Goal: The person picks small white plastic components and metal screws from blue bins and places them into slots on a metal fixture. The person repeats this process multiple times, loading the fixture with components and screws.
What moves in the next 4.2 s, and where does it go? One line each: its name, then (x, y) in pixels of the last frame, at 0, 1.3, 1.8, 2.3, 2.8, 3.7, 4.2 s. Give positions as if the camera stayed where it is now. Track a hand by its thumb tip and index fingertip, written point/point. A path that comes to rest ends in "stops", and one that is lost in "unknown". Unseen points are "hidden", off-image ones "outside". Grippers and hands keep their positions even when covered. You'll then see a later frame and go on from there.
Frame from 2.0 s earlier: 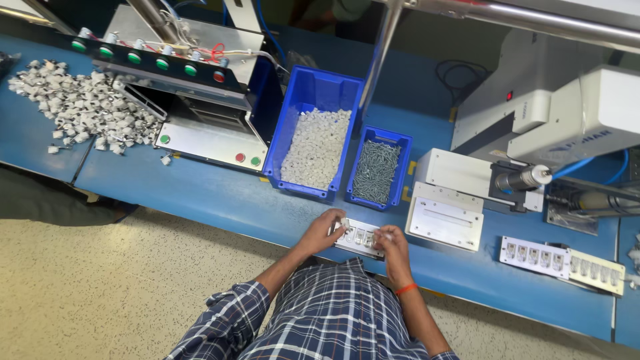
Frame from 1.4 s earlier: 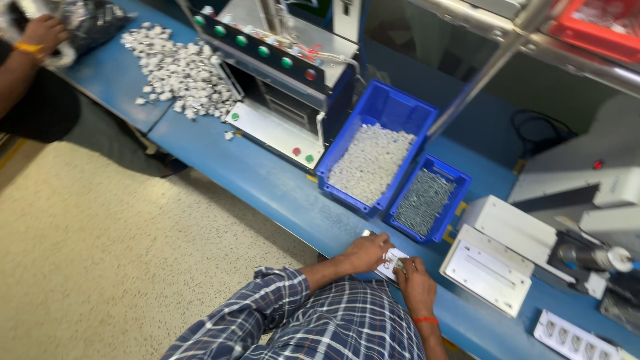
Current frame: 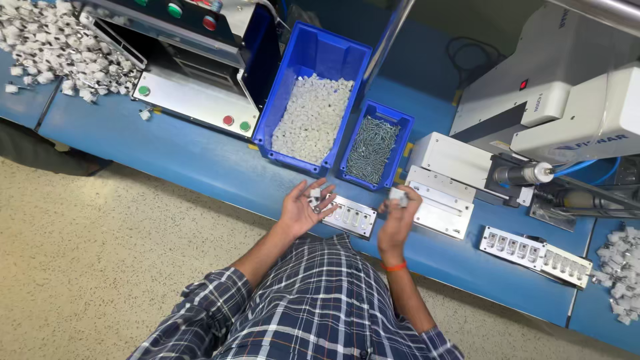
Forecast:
five-slot metal fixture plate: (349, 216) (349, 216) (339, 211) (359, 227) (496, 292) (563, 310) (563, 310)
five-slot metal fixture plate: (513, 248) (513, 248) (513, 248) (513, 248) (513, 248) (490, 244) (469, 241)
handful of white plastic components: (315, 198) (79, 84) hidden hidden hidden hidden hidden
left hand: (303, 183)/(323, 182) (76, 85)/(92, 88) (308, 209)/(301, 188) (319, 243)/(321, 198) (324, 214)/(321, 168) (298, 219)/(286, 167) (296, 221)/(283, 171)
right hand: (394, 202)/(395, 192) (342, 208)/(344, 194) (339, 228)/(348, 193) (356, 244)/(365, 211) (487, 297)/(486, 279) (482, 260)/(494, 219) (471, 261)/(477, 223)

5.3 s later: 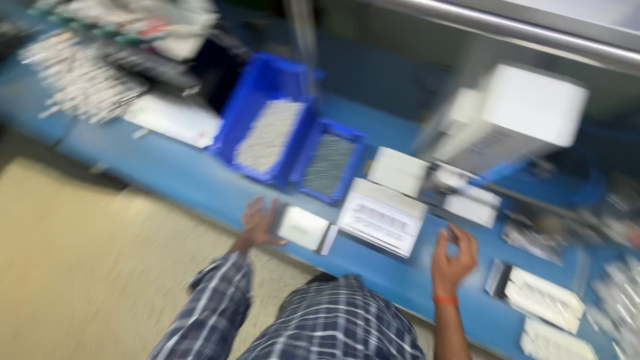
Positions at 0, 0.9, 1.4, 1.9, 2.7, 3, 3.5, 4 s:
left hand: (286, 245)/(275, 198) (290, 249)/(280, 201) (287, 255)/(277, 207) (288, 255)/(276, 206) (292, 246)/(280, 196) (295, 245)/(282, 194) (298, 240)/(283, 194) (284, 213)/(284, 187)
right hand: (442, 232)/(450, 225) (497, 163)/(500, 153) (418, 273)/(423, 268) (414, 270)/(421, 268) (416, 263)/(423, 261) (417, 259)/(425, 257) (418, 256)/(426, 252) (418, 250)/(428, 244)

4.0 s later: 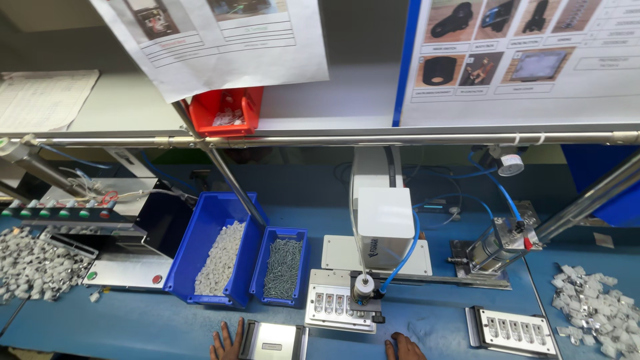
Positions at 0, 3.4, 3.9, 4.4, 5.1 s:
left hand: (246, 342)/(242, 311) outside/(245, 333) outside/(243, 334) outside/(243, 331) outside/(240, 327)

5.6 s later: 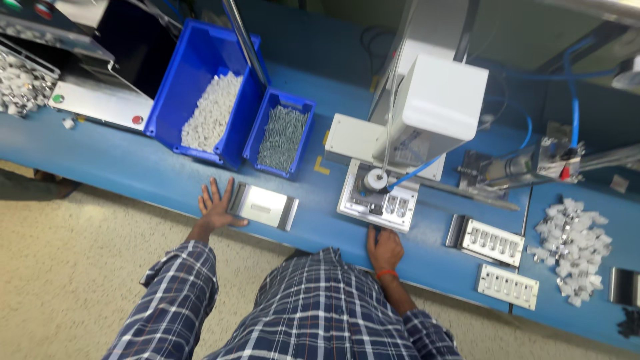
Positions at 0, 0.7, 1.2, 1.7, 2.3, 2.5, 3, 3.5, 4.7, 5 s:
handful of metal screws: hidden hidden hidden hidden hidden hidden hidden (293, 135) (283, 152) (282, 147)
left hand: (247, 226)/(229, 179) (249, 225)/(231, 177) (250, 223)/(232, 176) (251, 224)/(235, 177) (249, 218)/(217, 194) (265, 195)/(263, 180) (291, 148)/(300, 136) (294, 137)/(296, 132) (286, 147)/(292, 134) (283, 143)/(288, 127)
right hand: (371, 227)/(379, 238) (371, 226)/(379, 236) (372, 224)/(381, 232) (375, 225)/(382, 223) (372, 223)/(379, 221) (374, 223)/(381, 222) (376, 225)/(387, 223) (358, 249)/(367, 242) (335, 226)/(340, 217) (327, 224)/(331, 214)

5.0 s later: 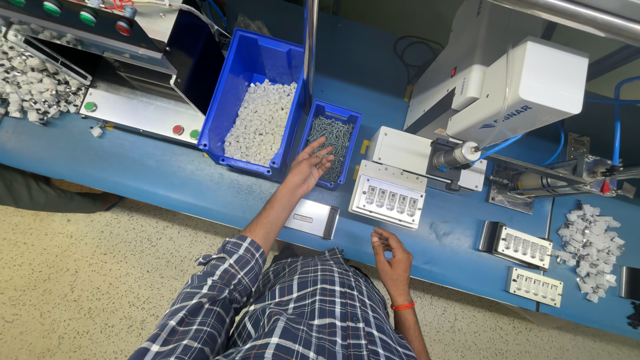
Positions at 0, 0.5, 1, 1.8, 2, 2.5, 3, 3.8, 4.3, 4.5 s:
handful of metal screws: (319, 160) (342, 209) (347, 216) (351, 220) (356, 222) (356, 226) (356, 226) (355, 224) (359, 228) (361, 232)
left hand: (321, 156)/(324, 139) (345, 206)/(356, 191) (352, 219)/(363, 202) (353, 223)/(354, 221) (358, 223)/(357, 220) (358, 227)/(357, 228) (359, 228)/(360, 228) (355, 224)/(363, 229) (361, 231)/(361, 235) (361, 234)/(363, 238)
right hand: (373, 239)/(375, 230) (361, 226)/(368, 212) (354, 219)/(359, 209) (359, 223)/(358, 219) (363, 223)/(361, 221) (362, 228)/(364, 223) (363, 231)/(365, 223) (376, 229)/(377, 222) (367, 232)/(368, 225) (367, 234)/(368, 229)

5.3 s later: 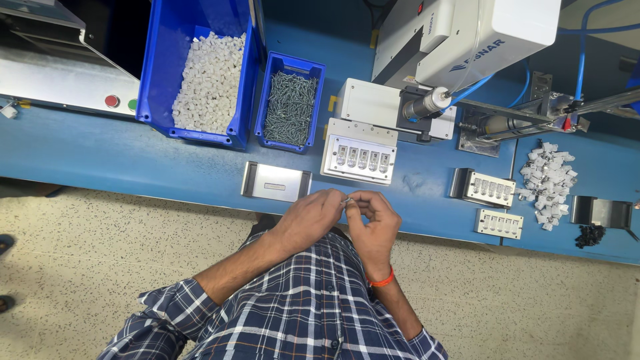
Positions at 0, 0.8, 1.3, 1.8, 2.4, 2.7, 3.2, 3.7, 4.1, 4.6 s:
handful of metal screws: (344, 202) (344, 205) (304, 189) (329, 196) (316, 197) (307, 192) (315, 189) (324, 189) (302, 185) (299, 194)
small metal screw: hidden (361, 193) (380, 169) (350, 187) (376, 169) (371, 165) hidden hidden hidden hidden
small metal screw: hidden hidden hidden hidden hidden hidden (324, 188) (331, 194) (366, 161) (361, 163)
left hand: (339, 210)/(335, 202) (342, 206)/(347, 205) (308, 190)/(314, 193) (331, 199)/(331, 202) (320, 190)/(330, 188) (308, 190)/(319, 188) (321, 193)/(323, 185) (321, 194)/(324, 179) (303, 183)/(307, 178) (307, 191)/(309, 186)
right hand: (352, 201)/(350, 196) (367, 187)/(363, 185) (382, 171)/(385, 166) (351, 192)/(352, 183) (376, 172)/(380, 166) (372, 170)/(376, 163) (330, 193)/(335, 185) (333, 198)/(333, 191) (364, 166)/(369, 162) (361, 166)/(365, 163)

